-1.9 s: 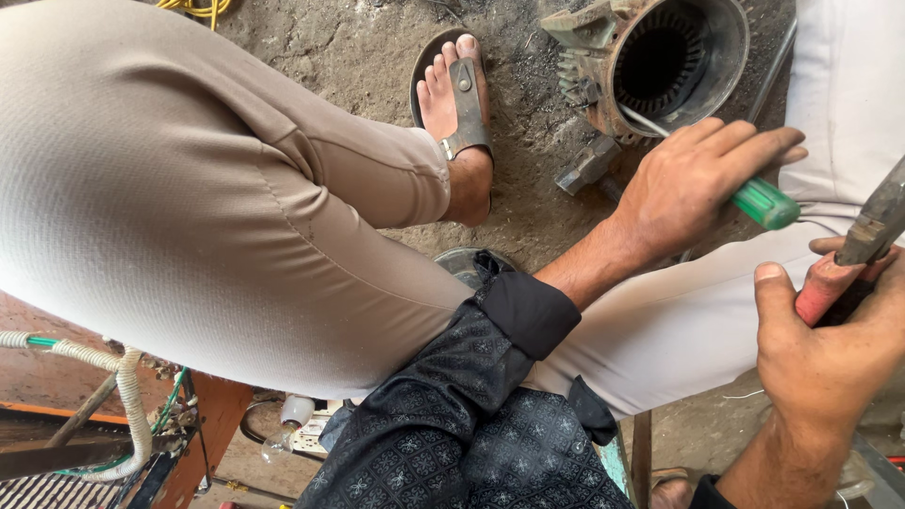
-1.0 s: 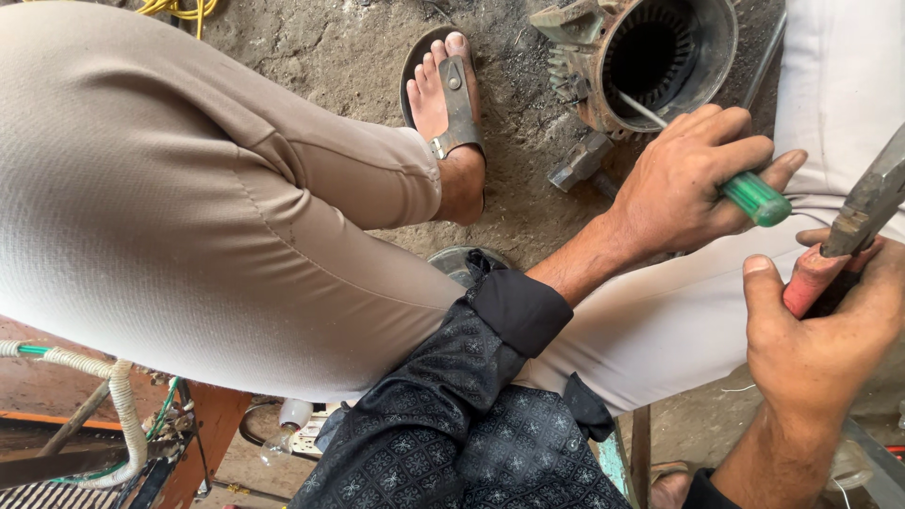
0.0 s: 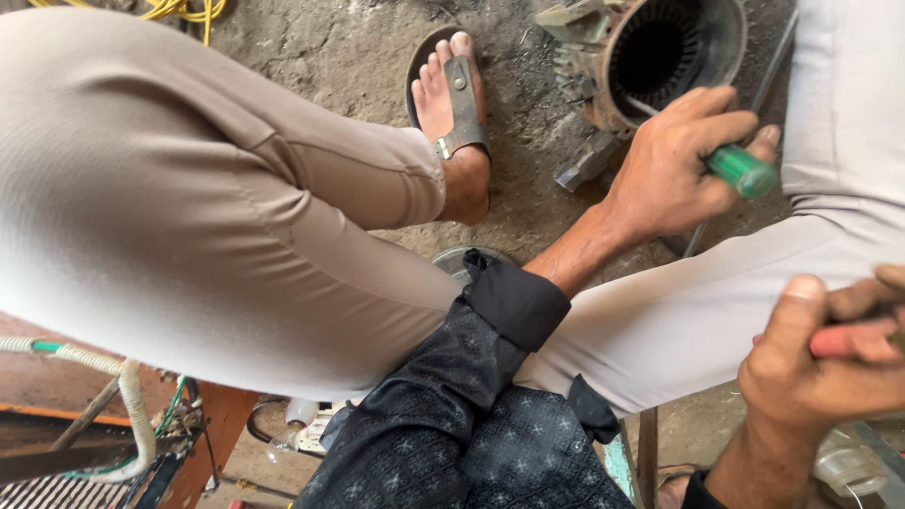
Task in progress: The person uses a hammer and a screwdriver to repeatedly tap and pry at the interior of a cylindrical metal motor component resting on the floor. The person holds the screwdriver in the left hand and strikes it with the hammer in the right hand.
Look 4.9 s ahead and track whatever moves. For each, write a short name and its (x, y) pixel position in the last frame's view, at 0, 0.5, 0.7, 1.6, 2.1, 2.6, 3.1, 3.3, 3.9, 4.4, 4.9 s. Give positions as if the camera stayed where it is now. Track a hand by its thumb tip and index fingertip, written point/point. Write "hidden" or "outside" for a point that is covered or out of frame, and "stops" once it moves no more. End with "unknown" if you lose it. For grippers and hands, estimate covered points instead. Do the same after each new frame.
green-handled screwdriver: (731, 164) (726, 152) (731, 131) (753, 184) (714, 117) (753, 128) (794, 176) (791, 182) (790, 201) (803, 194) (798, 202)
red-handled pliers: (865, 341) (883, 313) (825, 348) (878, 310) (861, 292) (791, 315) outside outside outside (875, 274) (900, 281)
left hand: (782, 138)/(745, 146) (781, 116)/(748, 124) (792, 99)/(755, 110) (804, 156)/(757, 163) (791, 85)/(737, 115) (788, 123)/(799, 66) (848, 160)/(800, 157) (845, 172)/(798, 165) (832, 195)/(797, 176) (817, 181)/(811, 156) (839, 196)/(809, 174)
right hand: (754, 268)/(795, 266) (835, 281)/(874, 268) (839, 285)/(873, 267) (809, 283)/(861, 260) (800, 276)/(843, 257) (800, 252)/(837, 247) (841, 269)/outside (822, 270)/(898, 251) (832, 276)/(875, 280) (782, 272)/(826, 272) (808, 276)/(868, 273)

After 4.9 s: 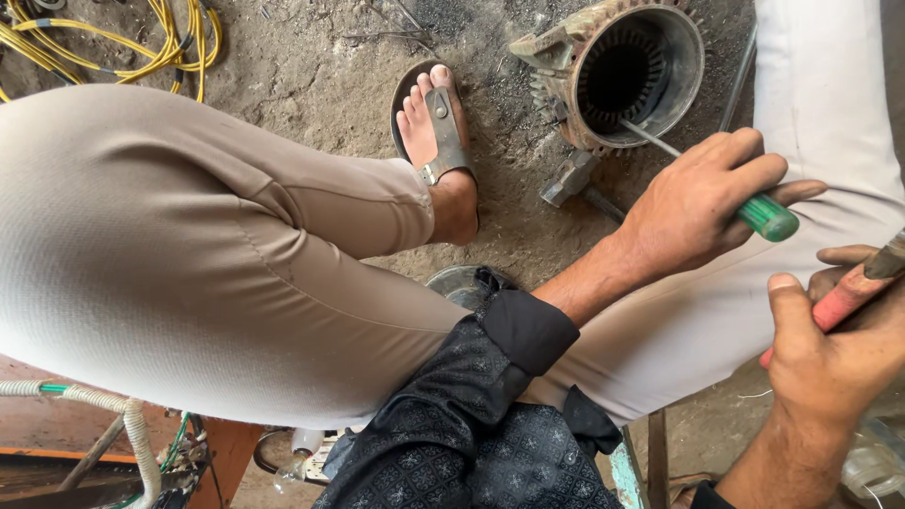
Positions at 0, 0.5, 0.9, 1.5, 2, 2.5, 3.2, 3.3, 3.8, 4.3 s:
green-handled screwdriver: (761, 212) (749, 216) (748, 208) (742, 211) (742, 204) (747, 207) (739, 207) (738, 202) (753, 219) (756, 219)
red-handled pliers: (863, 283) (871, 285) (869, 282) (860, 291) (855, 298) (860, 294) (822, 349) (768, 258) (842, 299) (865, 373)
left hand: (798, 205)/(768, 186) (768, 212)/(772, 195) (765, 207)/(773, 189) (759, 210)/(767, 188) (762, 204)/(760, 190) (762, 207)/(758, 191) (750, 206)/(757, 185) (749, 206)/(761, 180) (767, 219)/(778, 199) (767, 217)/(776, 200)
right hand: (779, 281)/(832, 276) (786, 275)/(840, 268) (785, 276)/(836, 289) (772, 294)/(814, 313) (771, 297)/(828, 301) (773, 291)/(831, 291) (762, 289)/(787, 311) (735, 286)/(771, 296) (754, 295)/(814, 285) (806, 318)/(820, 335)

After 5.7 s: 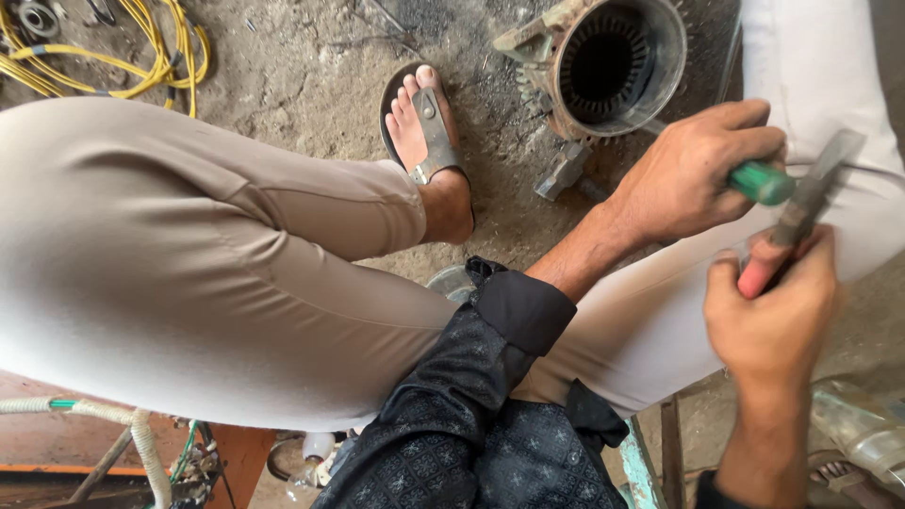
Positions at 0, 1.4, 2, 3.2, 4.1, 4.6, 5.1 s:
green-handled screwdriver: (752, 178) (794, 149) (791, 160) (781, 159) outside (509, 54) (522, 174)
red-handled pliers: (786, 229) (869, 287) (876, 281) (864, 254) (741, 126) (773, 76) (743, 52)
left hand: (756, 187)/(774, 161) (761, 154)/(809, 112) (774, 149)/(800, 115) (761, 154)/(786, 123) outside outside (559, 123)/(547, 118)
right hand: (781, 268)/(798, 284) (771, 280)/(834, 269) (779, 280)/(843, 270) (781, 259)/(834, 269) (697, 87)/(695, 84) outside outside

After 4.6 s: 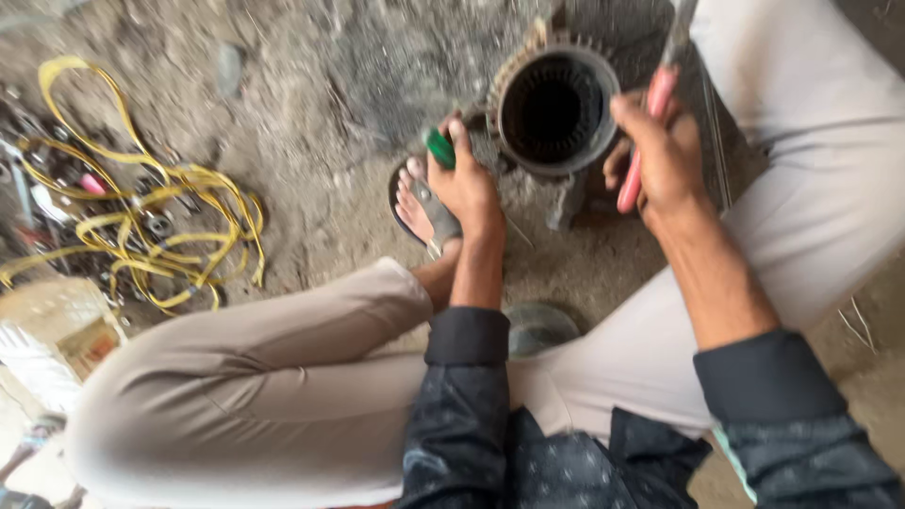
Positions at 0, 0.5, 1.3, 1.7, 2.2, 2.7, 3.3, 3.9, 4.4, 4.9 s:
green-handled screwdriver: (441, 148) (504, 228) (598, 136) (749, 217) (692, 231) (690, 225) (699, 235) (685, 230) (706, 223) (712, 194)
red-handled pliers: (660, 93) (612, 91) (738, 125) (782, 79) outside outside (787, 266) (802, 272) (800, 262) (817, 258)
left hand: (437, 61)/(440, 49) (517, 177)/(514, 171) (543, 216)/(530, 173) (767, 225)/(752, 185) (741, 220)/(683, 226) (729, 219)/(678, 221) (705, 241)/(713, 220) (697, 228)/(694, 219) (714, 229)/(707, 206) (717, 204)/(701, 171)
right hand: (581, 20)/(590, 39) (430, 50)/(473, 49) (692, 62)/(696, 60) (720, 103)/(747, 96) (821, 206)/(868, 177) (815, 281)/(876, 276) (717, 299)/(772, 297) (724, 301)/(782, 287) (726, 290)/(778, 291) (743, 291)/(792, 286)

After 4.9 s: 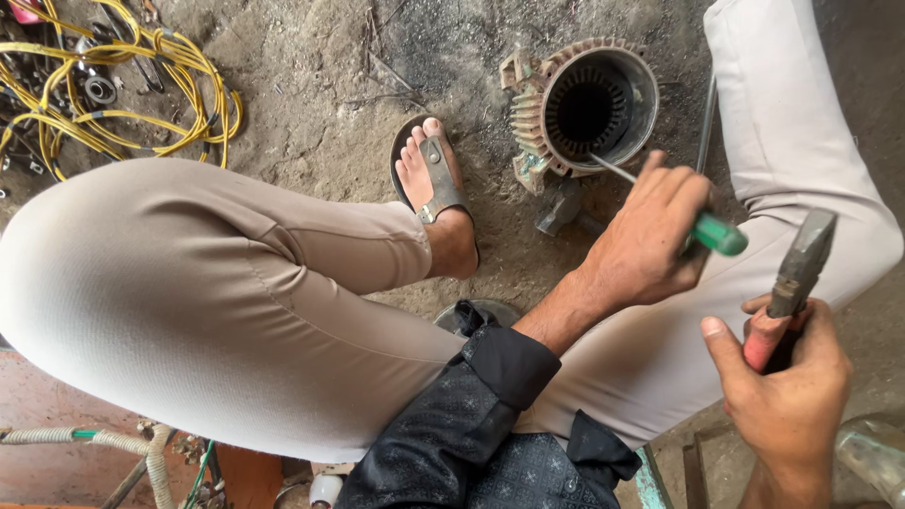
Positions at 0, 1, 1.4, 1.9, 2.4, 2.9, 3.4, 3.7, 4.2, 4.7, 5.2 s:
green-handled screwdriver: (710, 230) (696, 224) (687, 160) (695, 219) (696, 238) (657, 278) (692, 249) (693, 254) (711, 240) (751, 206) (752, 208)
red-handled pliers: (779, 304) (802, 287) (766, 266) (804, 283) (808, 276) (779, 269) (792, 274) (786, 272) (798, 272) (867, 288) (856, 289)
left hand: (710, 241)/(708, 207) (676, 240)/(693, 201) (669, 192)/(698, 147) (687, 222)/(705, 185) (671, 244)/(713, 205) (654, 257)/(688, 224) (667, 258)/(705, 217) (663, 257)/(703, 219) (684, 236)/(715, 206) (725, 204)/(740, 182) (725, 203)/(740, 186)
right hand: (711, 321)/(753, 324) (724, 315)/(773, 311) (705, 289)/(753, 288) (723, 286)/(782, 289) (724, 282)/(784, 279) (704, 278)/(758, 280) (715, 282)/(767, 284) (713, 287)/(761, 277) (720, 281)/(773, 273) (796, 272)/(830, 287) (785, 281)/(829, 292)

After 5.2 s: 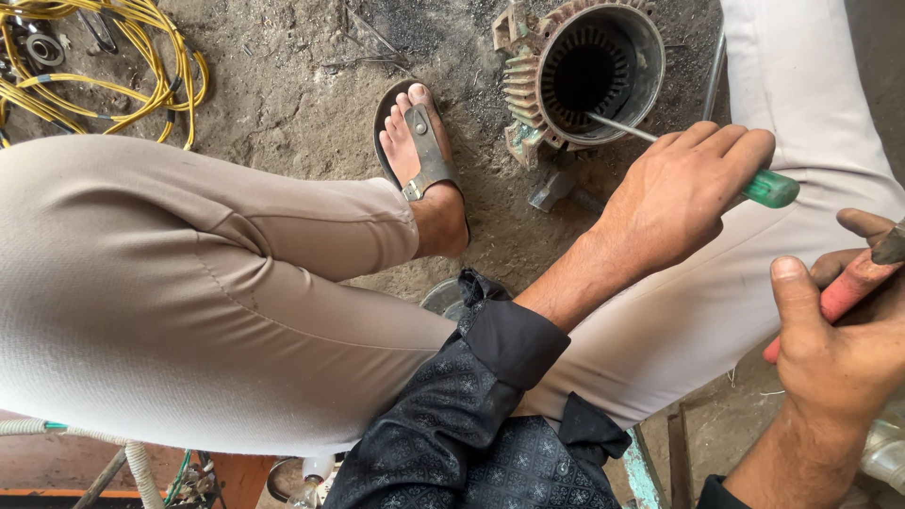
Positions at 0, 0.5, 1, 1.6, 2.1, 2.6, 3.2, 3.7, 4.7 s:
green-handled screwdriver: (761, 185) (760, 185) (760, 191) (762, 214) (772, 206) (776, 181) (765, 186) (755, 181) (750, 185)
red-handled pliers: (864, 273) (866, 273) (860, 272) (870, 269) (874, 271) (827, 343) (845, 269) (836, 267) (831, 265)
left hand: (731, 179)/(749, 161) (731, 180)/(748, 162) (718, 185)/(748, 164) (740, 202)/(753, 183) (748, 195)/(759, 177) (738, 178)/(764, 162) (733, 186)/(763, 166) (720, 189)/(755, 159) (721, 190)/(749, 166)
right hand: (788, 263)/(835, 275) (785, 271)/(838, 277) (777, 271)/(839, 268) (786, 263)/(839, 265) (792, 272)/(851, 262) (854, 274)/(843, 294) (763, 268)/(819, 243) (755, 271)/(805, 243) (749, 271)/(800, 243)

